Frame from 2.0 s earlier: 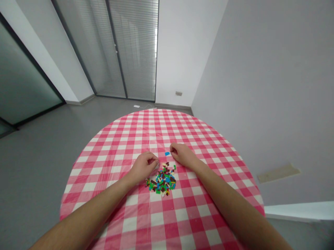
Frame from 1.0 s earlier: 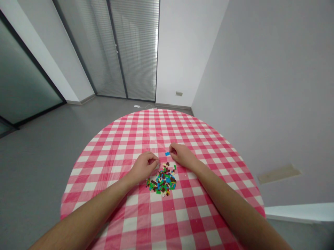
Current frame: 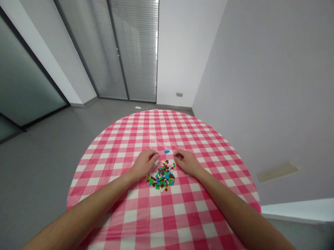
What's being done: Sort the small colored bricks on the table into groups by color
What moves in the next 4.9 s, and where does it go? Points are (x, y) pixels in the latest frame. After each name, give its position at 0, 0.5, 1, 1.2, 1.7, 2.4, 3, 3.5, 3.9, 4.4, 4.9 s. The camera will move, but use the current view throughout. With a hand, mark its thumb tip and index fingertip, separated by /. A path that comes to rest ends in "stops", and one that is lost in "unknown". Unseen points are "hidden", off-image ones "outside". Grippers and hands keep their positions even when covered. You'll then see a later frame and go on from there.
small blue brick: hidden hidden hidden hidden hidden (167, 175) (163, 169) (163, 166) (163, 165) (169, 156) (172, 149)
left hand: (158, 154)/(160, 156) (157, 159)/(159, 162) (152, 162)/(156, 162) (154, 164)/(158, 163) (160, 172)/(163, 171) (159, 171)/(163, 171) (164, 171)/(166, 170) (162, 166)/(164, 168) (162, 166)/(163, 166) (159, 164)/(161, 160) (159, 164)/(160, 161)
right hand: (176, 158)/(174, 158) (176, 160)/(173, 160) (175, 162)/(170, 162) (170, 164)/(166, 165) (171, 173)/(167, 173) (168, 180)/(167, 176) (164, 170)/(164, 170) (163, 168)/(163, 167) (164, 166)/(163, 166) (171, 157)/(170, 157) (173, 150)/(172, 148)

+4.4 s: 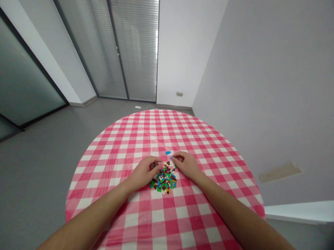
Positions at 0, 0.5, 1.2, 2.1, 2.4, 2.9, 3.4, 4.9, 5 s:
small blue brick: (171, 158) (173, 151) (172, 151) stops
left hand: (161, 166)/(162, 162) (161, 166)/(162, 162) (161, 166)/(162, 162) (157, 165)/(161, 163) (158, 166)/(162, 166) (159, 167)/(163, 169) stops
right hand: (173, 158)/(172, 158) (175, 151)/(174, 149) (173, 152)/(172, 152) (173, 154)/(173, 155) (173, 153)/(172, 154) (174, 174)/(169, 173) (173, 180)/(169, 181) stops

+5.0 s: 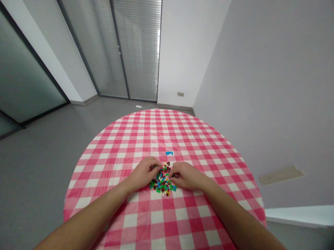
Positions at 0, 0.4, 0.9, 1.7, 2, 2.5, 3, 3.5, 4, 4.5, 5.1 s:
small blue brick: (169, 176) (167, 169) (165, 169) (166, 169) (170, 167) (173, 153) stops
left hand: (160, 167)/(163, 169) (161, 168)/(164, 169) (164, 171)/(167, 170) (164, 169)/(166, 169) (163, 166)/(165, 161) (163, 166)/(165, 161) (163, 166)/(164, 162) (157, 167)/(163, 161) (154, 169)/(162, 163) (156, 168)/(162, 165) (156, 168)/(162, 167)
right hand: (172, 179)/(170, 182) (171, 170)/(167, 172) (167, 169)/(165, 172) (167, 171)/(165, 172) (171, 168)/(169, 167) (175, 153)/(174, 154) (176, 153)/(173, 154) (175, 154)/(173, 155) (177, 165)/(173, 166) (179, 176)/(174, 176) (179, 175)/(173, 177)

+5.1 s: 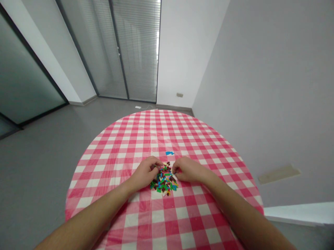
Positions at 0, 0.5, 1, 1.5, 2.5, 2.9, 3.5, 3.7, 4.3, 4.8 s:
small blue brick: (173, 174) (167, 166) (165, 167) (171, 150) stops
tiny blue brick: hidden hidden hidden hidden hidden hidden hidden hidden (171, 169) (176, 154)
left hand: (157, 168)/(163, 167) (165, 171)/(167, 169) (163, 169)/(165, 169) (163, 166)/(164, 164) (162, 166)/(163, 166) stops
right hand: (179, 174)/(173, 176) (172, 169)/(171, 166) (169, 171)/(169, 168) (175, 152)/(175, 150) (174, 150)/(174, 149) (176, 149)/(174, 149) (172, 166)/(170, 169) (178, 168)/(173, 170) (176, 170)/(172, 171) (179, 155)/(175, 154)

